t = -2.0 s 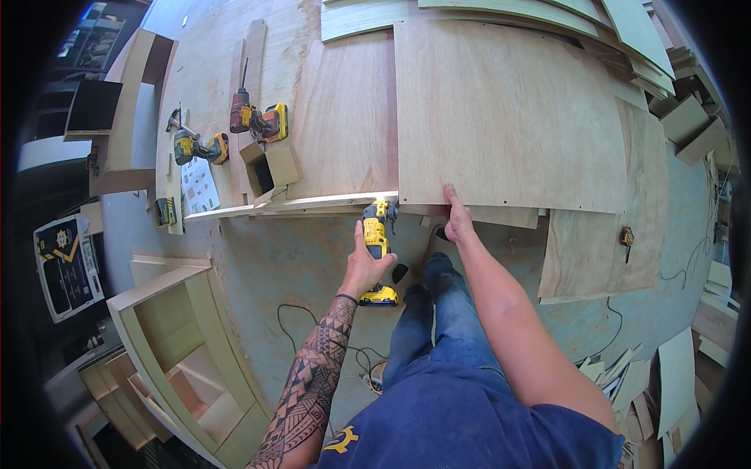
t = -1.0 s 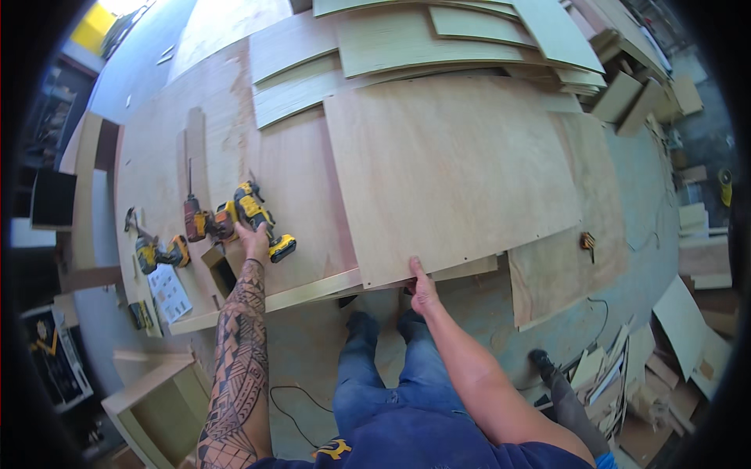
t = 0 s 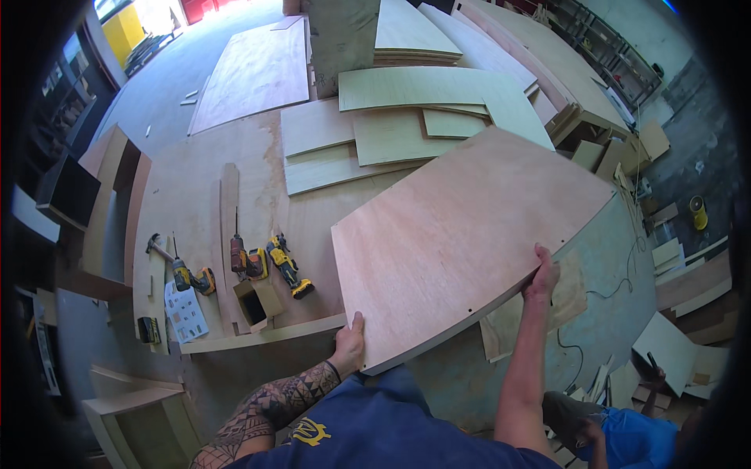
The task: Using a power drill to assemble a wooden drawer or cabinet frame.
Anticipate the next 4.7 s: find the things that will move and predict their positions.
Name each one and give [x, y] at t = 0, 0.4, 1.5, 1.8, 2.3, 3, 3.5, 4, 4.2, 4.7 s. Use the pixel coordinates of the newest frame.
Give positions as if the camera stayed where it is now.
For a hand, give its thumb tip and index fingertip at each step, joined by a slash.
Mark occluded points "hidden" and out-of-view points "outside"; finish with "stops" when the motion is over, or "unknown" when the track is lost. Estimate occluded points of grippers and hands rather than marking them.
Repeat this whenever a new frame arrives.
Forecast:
plywood panel with two side rails: [464, 234] [548, 127] [441, 275] [431, 277] [438, 272] [429, 254] stops
long pale wooden strip: [270, 337] [270, 337] [270, 337] [271, 337] [264, 380] [388, 317] [402, 360] [370, 352] [363, 342] [360, 330]
left hand: [358, 312]/[370, 320] [378, 273]/[390, 277] [379, 324]/[376, 322] [318, 326]/[310, 342] [285, 352]/[288, 359] [331, 348]/[328, 330] [361, 360]/[359, 333] [314, 423]/[312, 422] [313, 419]/[314, 414] [318, 395]/[317, 391]
right hand: [538, 245]/[540, 241] [592, 208]/[611, 184] [494, 319]/[492, 314] [488, 322]/[492, 306] [459, 351]/[473, 338] [426, 349]/[443, 323] [454, 431]/[461, 434] [400, 407]/[405, 404] [393, 396]/[400, 391] [398, 397]/[406, 393]

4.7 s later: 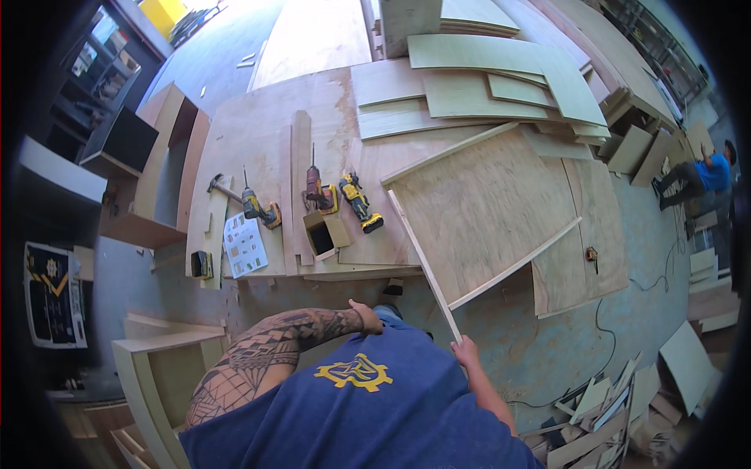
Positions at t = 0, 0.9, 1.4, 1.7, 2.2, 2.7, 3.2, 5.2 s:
long pale wooden strip: [425, 267] [435, 284] [457, 313] [480, 295] [492, 313] [492, 313] [492, 313] [429, 277]
left hand: [374, 331]/[372, 328] [359, 264]/[363, 270] [445, 297]/[449, 299] [465, 280]/[468, 280] [468, 332]/[472, 331] [432, 348]/[433, 347] [466, 344]/[468, 344] [406, 253]/[399, 250]
right hand: [450, 342]/[457, 340] [449, 348]/[454, 352] [442, 337]/[447, 337] [472, 292]/[479, 288] [460, 293]/[438, 293] [441, 363]/[430, 358] [429, 377]/[420, 383] [458, 371]/[465, 357]

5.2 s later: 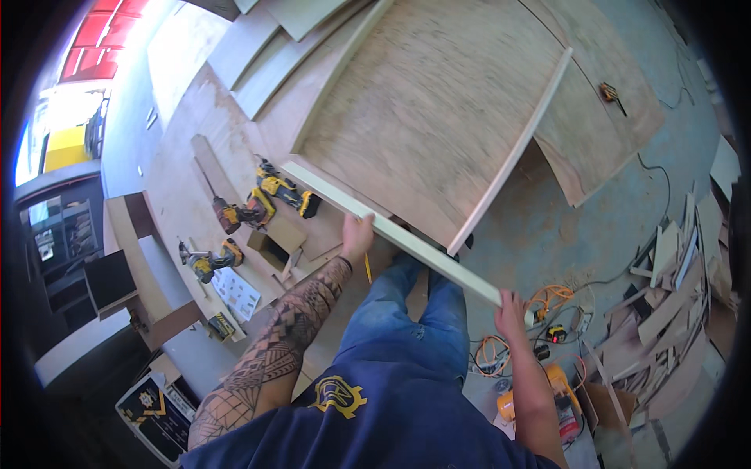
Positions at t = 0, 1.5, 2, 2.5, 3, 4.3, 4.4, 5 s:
long pale wooden strip: [401, 238] [415, 232] [406, 231] [413, 230] [413, 232] [411, 230] [407, 229] [420, 201]
yellow pencil: [367, 266] [359, 236] [354, 230] [359, 236] [423, 218] [446, 222] [418, 215] [322, 227]
left hand: [372, 211]/[364, 209] [366, 201]/[354, 205] [366, 198]/[351, 202] [366, 208]/[363, 213] [422, 222]/[418, 209] [450, 230]/[443, 245] [418, 219]/[418, 235] [297, 198]/[287, 201]
right hand: [501, 309]/[502, 291] [492, 299]/[492, 285] [489, 299]/[490, 285] [488, 293]/[489, 281] [486, 294]/[488, 282] [490, 295]/[492, 284] [490, 303]/[492, 291] [504, 289]/[518, 272]

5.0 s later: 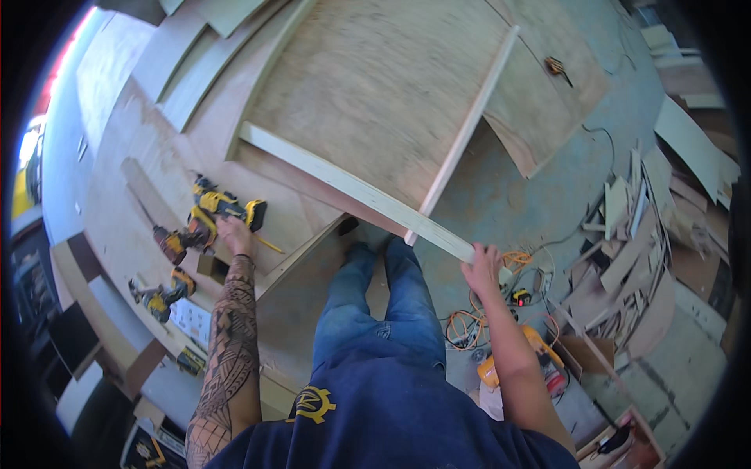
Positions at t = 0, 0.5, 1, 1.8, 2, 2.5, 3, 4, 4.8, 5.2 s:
yellow and black oscillating multi-tool: [225, 206] [202, 217] [364, 290] [403, 280] [401, 281] [404, 280] [406, 277] [413, 265] [403, 264] [406, 256]
long pale wooden strip: [364, 192] [371, 199] [409, 206] [413, 209] [412, 210] [412, 208] [412, 207] [411, 206] stops
left hand: [232, 212]/[222, 217] [222, 194]/[222, 201] [361, 310]/[335, 251] [394, 299]/[372, 241] [393, 298]/[371, 242] [396, 297]/[370, 242] [401, 293]/[373, 239] [408, 281]/[379, 224] [396, 279]/[374, 220] [400, 271]/[377, 213]
right hand: [465, 265]/[476, 245] [432, 246]/[438, 220] [445, 238]/[446, 223] [443, 231]/[443, 222] [443, 226]/[442, 223] [443, 226]/[443, 223] [446, 229]/[444, 220] [440, 224]/[441, 222] stops

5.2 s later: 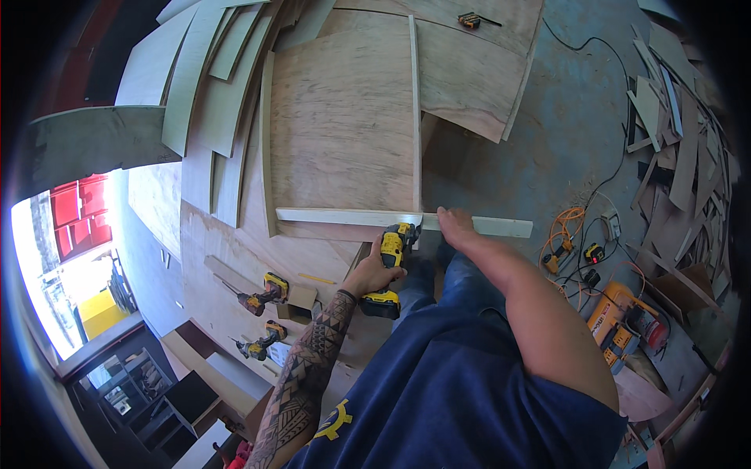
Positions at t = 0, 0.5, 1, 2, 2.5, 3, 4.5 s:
yellow and black oscillating multi-tool: [390, 260] [387, 259] [389, 260] [389, 260] [388, 259] [392, 257] [329, 328]
long pale wooden strip: [394, 218] [394, 220] [395, 220] [393, 218] [369, 217] [348, 218] [329, 219]
left hand: [403, 273]/[376, 234] [401, 270]/[375, 233] [401, 271]/[376, 234] [403, 272]/[378, 234] [401, 272]/[376, 234] [405, 269]/[379, 233] [352, 324]/[325, 319]
right hand: [444, 221]/[444, 218] [444, 222]/[444, 219] [444, 222]/[443, 216] [447, 223]/[443, 216] [447, 226]/[443, 218] [449, 227]/[444, 220] [383, 220]/[377, 192]

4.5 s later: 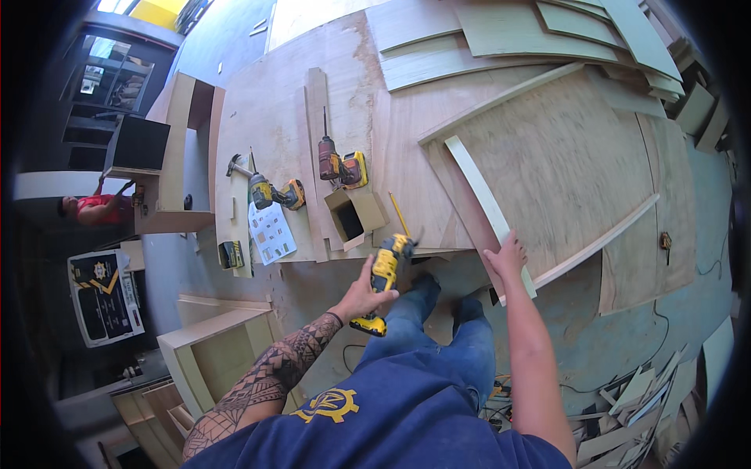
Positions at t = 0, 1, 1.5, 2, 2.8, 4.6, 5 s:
yellow and black oscillating multi-tool: [384, 277] [365, 150] [373, 155] stops
plywood panel with two side rails: [549, 176] [560, 186] [578, 191] [574, 195] [564, 200] [563, 177] [566, 197]
long pale wooden strip: [490, 209] [578, 210] [532, 244] [531, 260] [518, 252] [507, 256] [515, 261]
left hand: [399, 294]/[373, 255] [396, 167]/[375, 146] [470, 197]/[491, 177] [452, 195]/[459, 192] [446, 188]/[454, 188] [463, 217]/[465, 213] [454, 216]/[462, 211]
right hand: [498, 252]/[520, 233] [593, 290]/[608, 287] [549, 294]/[564, 294] [537, 290]/[551, 286] [541, 306]/[546, 298] [560, 315]/[560, 310] [555, 316]/[556, 309]

